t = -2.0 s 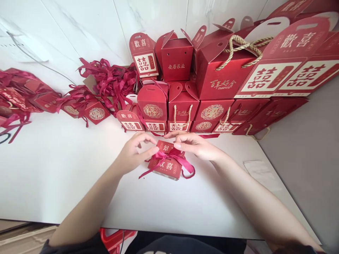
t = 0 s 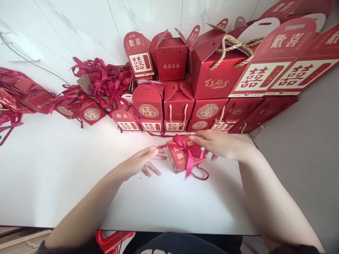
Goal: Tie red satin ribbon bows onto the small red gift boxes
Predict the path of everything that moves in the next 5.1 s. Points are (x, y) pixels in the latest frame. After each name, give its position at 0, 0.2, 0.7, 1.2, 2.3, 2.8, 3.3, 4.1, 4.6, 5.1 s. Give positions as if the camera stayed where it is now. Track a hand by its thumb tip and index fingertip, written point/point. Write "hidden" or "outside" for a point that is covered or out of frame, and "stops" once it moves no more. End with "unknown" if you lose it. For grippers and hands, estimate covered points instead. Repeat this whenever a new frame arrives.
small red gift box with gold lettering and a bow: (185, 153) (183, 151) (184, 153) (184, 153) (180, 152) (180, 152) (178, 153) (171, 156) stops
red satin ribbon tied in a bow: (186, 148) (184, 147) (183, 146) (183, 146) (179, 147) (178, 147) (178, 150) (171, 151) stops
left hand: (159, 150)/(164, 157) (155, 144)/(156, 138) (159, 147)/(160, 147) (161, 146)/(165, 141) (155, 161)/(153, 166) (158, 144)/(159, 151) (162, 152)/(157, 157) (148, 182)/(151, 180) (168, 152)/(169, 148) (169, 154)/(170, 152)
right hand: (190, 139)/(191, 147) (193, 134)/(193, 138) (179, 138)/(171, 131) (185, 136)/(175, 137) (184, 135)/(177, 137) (189, 139)/(193, 141) (188, 147)/(197, 154) (182, 143)/(185, 150) (178, 150)/(189, 153) (182, 160)/(189, 161)

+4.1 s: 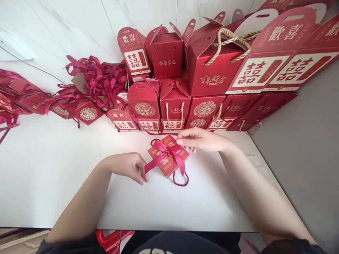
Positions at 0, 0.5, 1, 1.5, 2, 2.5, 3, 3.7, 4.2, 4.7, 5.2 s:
red satin ribbon tied in a bow: (167, 150) (168, 151) (168, 152) (167, 151) (166, 151) (164, 152) (162, 152) stops
left hand: (145, 182)/(148, 180) (165, 151)/(166, 148) (166, 154)/(167, 152) (164, 153)/(161, 149) (159, 148)/(154, 152) (161, 158)/(149, 154) (155, 149)/(143, 155) (149, 149)/(143, 156) (151, 151)/(145, 161) (152, 150)/(143, 159) (146, 147)/(140, 156)
right hand: (178, 143)/(182, 149) (174, 149)/(185, 152) (179, 159)/(186, 161) (182, 161)/(192, 163) (177, 152)/(180, 152) (178, 152)/(184, 155) (175, 149)/(184, 155) (176, 147)/(179, 149) (178, 169)/(185, 172) (186, 169)/(193, 170) (186, 142)/(183, 142)

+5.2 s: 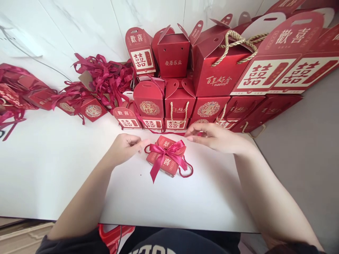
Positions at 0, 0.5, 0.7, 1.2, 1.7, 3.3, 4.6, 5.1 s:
small red gift box with gold lettering and a bow: (166, 156) (174, 153) (175, 153) (174, 153) (171, 156) (60, 98) hidden hidden
red satin ribbon tied in a bow: (165, 152) (173, 148) (174, 148) (174, 149) (171, 151) hidden hidden hidden
small red gift box with round gold emblem: (149, 100) (149, 100) (149, 100) (149, 100) (149, 100) (149, 100) (167, 153) (162, 152)
left hand: (150, 145)/(144, 153) (162, 162)/(158, 166) (161, 162)/(155, 167) (159, 165)/(155, 170) (142, 147)/(141, 151) (91, 107)/(61, 90) (149, 144)/(157, 147) (149, 146)/(155, 149)
right hand: (190, 140)/(186, 140) (181, 142)/(187, 149) (183, 141)/(193, 147) (181, 138)/(179, 146) (193, 148)/(191, 151) (201, 155)/(195, 153) (198, 134)/(197, 138) (184, 132)/(178, 132)

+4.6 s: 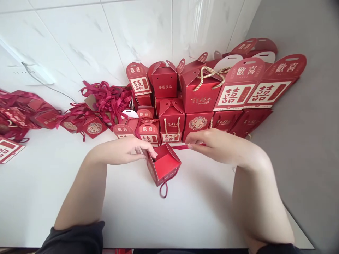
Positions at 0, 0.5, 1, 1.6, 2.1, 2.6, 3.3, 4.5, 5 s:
small red gift box with round gold emblem: (163, 164) (158, 163) stops
long red satin ribbon: (181, 147) (173, 147) (176, 144) (173, 146) (174, 152) (182, 156) (182, 147) (166, 161) (177, 141)
left hand: (147, 157)/(155, 159) (147, 159)/(153, 161) (154, 136)/(158, 130) (171, 150)/(175, 153) (171, 174)/(191, 170) (181, 175)/(183, 172) (167, 160)/(179, 172) (155, 121)/(159, 135) (177, 170)/(181, 177)
right hand: (190, 146)/(190, 150) (179, 144)/(175, 145) (177, 148)/(180, 151) (175, 145)/(186, 150) (183, 134)/(196, 145) (184, 135)/(205, 147) (193, 130)/(213, 140) (171, 192)/(173, 201) (190, 121)/(178, 119)

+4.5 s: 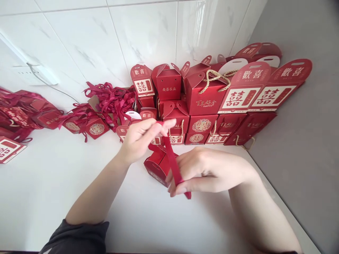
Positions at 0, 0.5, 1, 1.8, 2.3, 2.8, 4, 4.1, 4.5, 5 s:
small red gift box with round gold emblem: (159, 167) (159, 167) (159, 167) (159, 167) (159, 167) (159, 167) (163, 167) (158, 170) (155, 173) (155, 173)
long red satin ribbon: (174, 164) (186, 143) (188, 137) (188, 142) (192, 161) (188, 176) (243, 140) (192, 150) (184, 152) (185, 162)
left hand: (162, 122)/(165, 137) (184, 172)/(187, 180) (181, 167)/(182, 160) (177, 144)/(181, 161) (182, 163)/(193, 178) (175, 199)/(170, 195) (144, 159)/(153, 171) (141, 153)/(152, 161) (175, 161)/(180, 143) (166, 158)/(165, 160)
right hand: (179, 195)/(180, 205) (198, 123)/(186, 121) (191, 144)/(174, 150) (204, 147)/(204, 170) (205, 163)/(205, 170) (206, 169)/(211, 174) (226, 144)/(218, 143) (197, 155)/(205, 153) (187, 145)/(185, 143) (184, 160)/(178, 153)

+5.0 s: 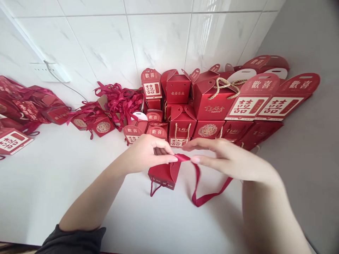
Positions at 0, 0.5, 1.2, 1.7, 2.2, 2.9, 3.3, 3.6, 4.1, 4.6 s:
long red satin ribbon: (194, 164) (188, 173) (188, 169) (189, 169) (189, 175) (189, 175) (188, 175) (188, 174) (183, 165) (180, 163)
left hand: (176, 158)/(173, 160) (168, 162)/(172, 159) (166, 152)/(166, 156) (158, 165)/(157, 154) (155, 160)/(147, 163) (154, 160)/(151, 162) (157, 155)/(154, 157) (148, 149)/(147, 151) (156, 153)/(156, 148) (157, 168)/(156, 162)
right hand: (194, 161)/(187, 155) (187, 165)/(199, 174) (179, 152)/(185, 161) (171, 151)/(168, 160) (164, 153)/(165, 164) (164, 151)/(167, 162) (165, 150)/(162, 159) (166, 152)/(161, 156) (186, 164)/(191, 169) (187, 165)/(184, 166)

